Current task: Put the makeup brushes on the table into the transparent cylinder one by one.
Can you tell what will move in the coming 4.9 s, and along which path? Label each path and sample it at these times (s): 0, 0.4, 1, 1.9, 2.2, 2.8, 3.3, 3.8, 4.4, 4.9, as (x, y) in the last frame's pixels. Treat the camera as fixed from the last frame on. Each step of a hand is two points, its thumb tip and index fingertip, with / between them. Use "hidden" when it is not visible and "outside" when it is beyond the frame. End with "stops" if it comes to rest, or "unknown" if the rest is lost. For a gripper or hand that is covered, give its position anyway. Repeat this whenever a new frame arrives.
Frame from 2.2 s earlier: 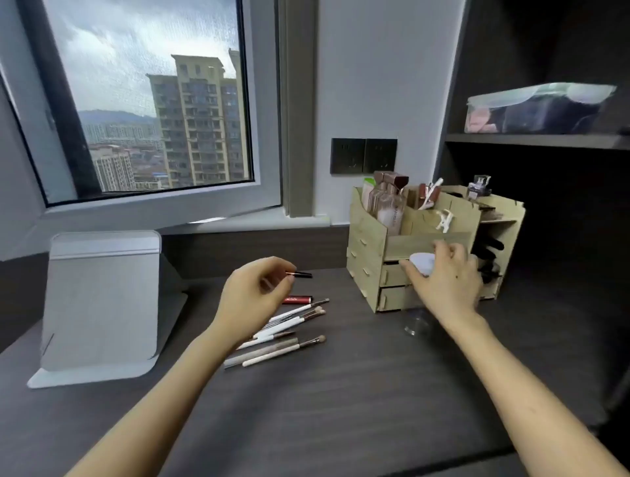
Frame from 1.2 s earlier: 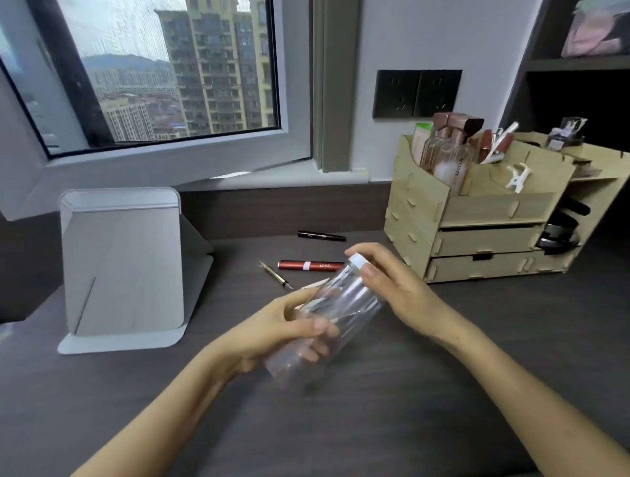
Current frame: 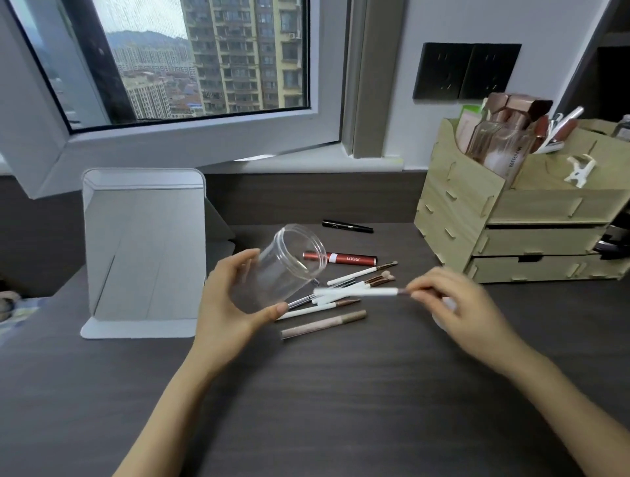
transparent plastic cylinder: (278, 270) (280, 276) (288, 280) (295, 288) (302, 296) (290, 285) (285, 282) (311, 298) (297, 287) (299, 288)
white makeup brush: (366, 292) (379, 258) (291, 296) (294, 301) (300, 314) (288, 305) hidden hidden hidden hidden
pale pink cosmetic pencil: (324, 325) (324, 325) (324, 325) (357, 291) (304, 302) (283, 299) (278, 298) (302, 309) (287, 303) (287, 303)
white makeup brush: (350, 289) (350, 289) (350, 289) (350, 289) (350, 289) (350, 289) (358, 300) (381, 288) hidden hidden
white fine-tipped makeup brush: (317, 308) (317, 308) (317, 308) (317, 308) (317, 308) (317, 308) (317, 308) (317, 308) (317, 308) (346, 352)
left hand: (288, 307)/(260, 252) (282, 307)/(261, 255) (285, 309)/(267, 257) (286, 307)/(276, 260) (295, 324)/(290, 267) (283, 313)/(272, 260) (281, 310)/(267, 258) (298, 326)/(293, 276) (291, 316)/(277, 265) (291, 315)/(279, 264)
right hand: (411, 293)/(404, 293) (429, 250)/(415, 250) (351, 267)/(339, 273) (381, 292)/(376, 279) (328, 295)/(340, 299) (382, 284)/(380, 271) (392, 290)/(391, 291) (419, 288)/(416, 289) (356, 375)/(354, 347) (374, 341)/(372, 344)

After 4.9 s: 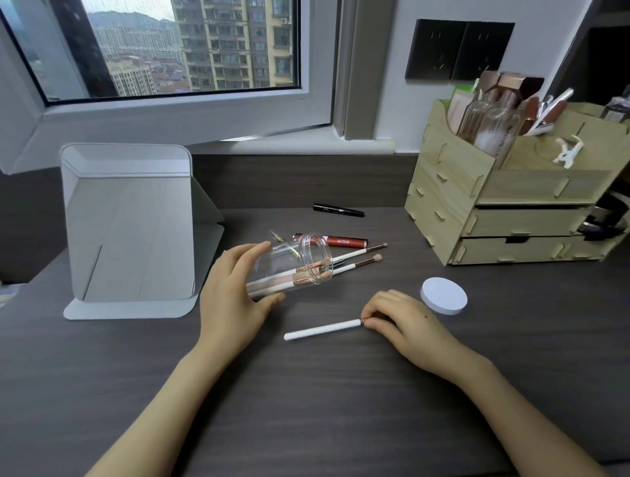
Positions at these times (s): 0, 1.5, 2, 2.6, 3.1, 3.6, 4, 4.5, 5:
transparent plastic cylinder: (288, 268) (281, 263) (281, 266) (272, 276) (278, 275) (274, 266) (273, 265) (276, 265) (281, 273)
white makeup brush: (345, 268) (344, 271) (383, 238) (287, 279) hidden hidden hidden hidden hidden
white makeup brush: (355, 253) (355, 253) (355, 253) (355, 253) (349, 257) (354, 264) (341, 309) (341, 275) (323, 267)
left hand: (281, 295)/(268, 243) (273, 288)/(260, 239) (269, 289)/(259, 243) (275, 293)/(261, 250) (279, 293)/(266, 239) (281, 286)/(252, 237) (277, 286)/(250, 240) (274, 289)/(253, 243) (274, 293)/(265, 252)
right hand: (363, 319)/(361, 323) (369, 263)/(368, 262) (426, 235)/(421, 232) (296, 272)/(299, 284) (384, 248)/(374, 236) (386, 287)/(384, 288) (375, 313)/(379, 314) (372, 282)/(375, 285) (348, 268)/(356, 274)

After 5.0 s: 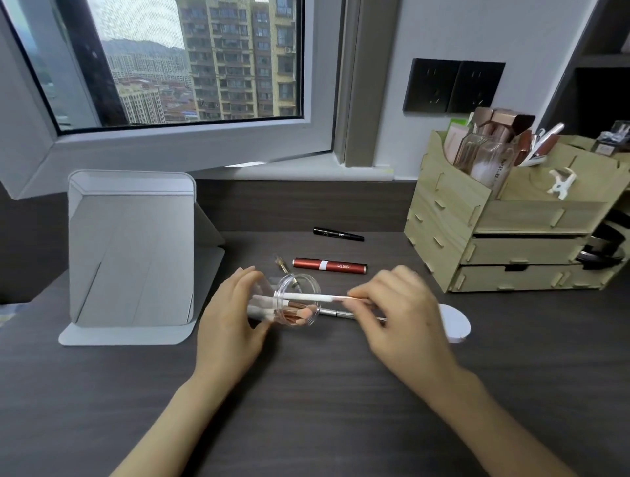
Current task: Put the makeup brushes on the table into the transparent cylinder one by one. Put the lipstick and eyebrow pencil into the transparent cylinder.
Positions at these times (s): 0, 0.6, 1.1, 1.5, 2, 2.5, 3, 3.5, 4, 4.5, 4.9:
transparent plastic cylinder: (281, 300) (275, 291) (274, 291) (281, 295) (262, 280) (257, 278) (271, 289) (276, 293) (269, 283) (273, 286) (284, 299)
silver cosmetic pencil: (343, 315) (351, 330) (368, 284) (300, 307) hidden hidden hidden hidden hidden hidden hidden
slim gold cosmetic pencil: (287, 270) (287, 270) (287, 270) (287, 270) (287, 270) (301, 262) (305, 281) (264, 294) (255, 288) hidden hidden
red lipstick tube: (330, 266) (330, 266) (330, 266) (330, 266) (330, 266) (330, 266) (330, 266) (330, 266) (329, 266) (356, 265) (290, 296)
left hand: (273, 320)/(265, 278) (263, 314)/(255, 276) (262, 314)/(254, 273) (270, 318)/(261, 273) (258, 306)/(238, 262) (255, 302)/(234, 261) (265, 310)/(252, 270) (265, 317)/(256, 271) (260, 309)/(248, 268) (261, 311)/(254, 271) (272, 321)/(265, 277)
right hand: (348, 297)/(356, 303) (371, 333)/(374, 325) (400, 307)/(393, 307) (304, 311)/(317, 312) (313, 273)/(313, 270) (326, 270)/(324, 273) (336, 280)/(337, 275) (358, 257)/(351, 261) (351, 269)/(355, 263) (388, 275)/(380, 267) (296, 293)/(315, 297)

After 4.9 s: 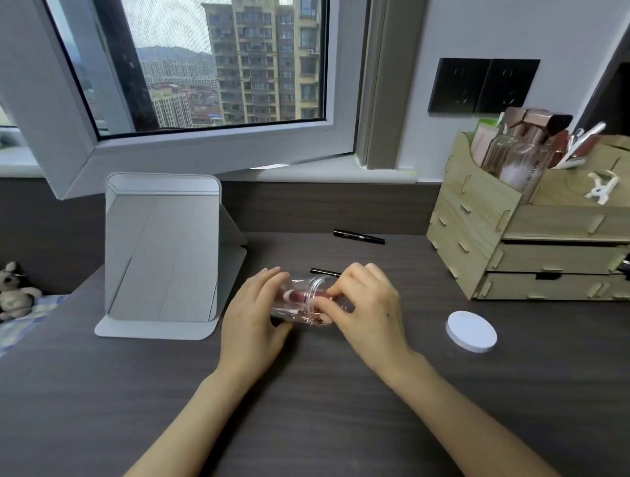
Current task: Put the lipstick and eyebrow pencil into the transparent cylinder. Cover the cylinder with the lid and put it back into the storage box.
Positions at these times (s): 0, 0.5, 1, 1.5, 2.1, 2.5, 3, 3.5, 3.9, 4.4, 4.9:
transparent plastic cylinder: (303, 300) (300, 294) (298, 290) (303, 296) (296, 284) (295, 282) (299, 289) (300, 284) (304, 291) (310, 299) (303, 314)
white round lid: (471, 330) (471, 330) (471, 330) (471, 330) (471, 330) (471, 330) (471, 330) (471, 330) (460, 321) (364, 274) (361, 282)
red lipstick tube: (310, 298) (295, 300) (292, 296) (301, 303) (289, 284) (286, 284) (293, 294) (309, 293) (319, 301) (345, 300) (354, 305)
thin black eyebrow pencil: (328, 272) (348, 290) (369, 290) (310, 284) (297, 279) (294, 279) hidden hidden hidden hidden hidden
black eyeliner pen: (359, 237) (359, 237) (359, 237) (359, 237) (357, 236) (362, 218) (320, 276) (297, 291) (297, 297) (303, 306) (309, 308)
left hand: (291, 321)/(286, 278) (288, 319)/(279, 273) (283, 315)/(278, 271) (291, 319)/(286, 275) (285, 310)/(274, 265) (287, 308)/(273, 264) (286, 310)/(279, 267) (288, 312)/(279, 266) (293, 318)/(283, 271) (320, 337)/(307, 271) (325, 345)/(322, 280)
right hand: (316, 295)/(335, 300) (366, 286)/(371, 283) (402, 294)/(402, 299) (324, 280)/(335, 286) (374, 239)/(381, 236) (385, 237)/(383, 238) (331, 279)/(340, 275) (401, 270)/(396, 270) (439, 326)/(458, 294) (353, 295)/(350, 240) (356, 300)/(337, 249)

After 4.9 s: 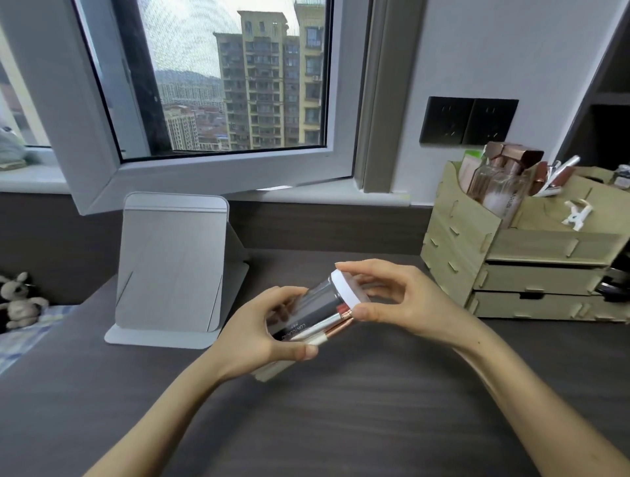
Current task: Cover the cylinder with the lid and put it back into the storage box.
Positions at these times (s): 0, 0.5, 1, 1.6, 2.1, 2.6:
transparent plastic cylinder: (300, 324) (320, 322) (339, 316) (552, 202) (564, 180) (553, 200)
white round lid: (349, 292) (362, 292) (378, 279) (614, 138) (593, 121) (572, 156)
black eyeliner pen: (305, 318) (322, 320) hidden hidden hidden hidden
left hand: (319, 352)/(318, 293) (336, 353)/(326, 293) (358, 346)/(342, 290) (393, 231)/(378, 206) (387, 224)/(382, 207) (388, 223)/(383, 207)
right hand: (347, 310)/(332, 265) (353, 300)/(337, 266) (359, 287)/(353, 259) (566, 141)/(583, 124) (562, 131)/(587, 114) (547, 151)/(560, 154)

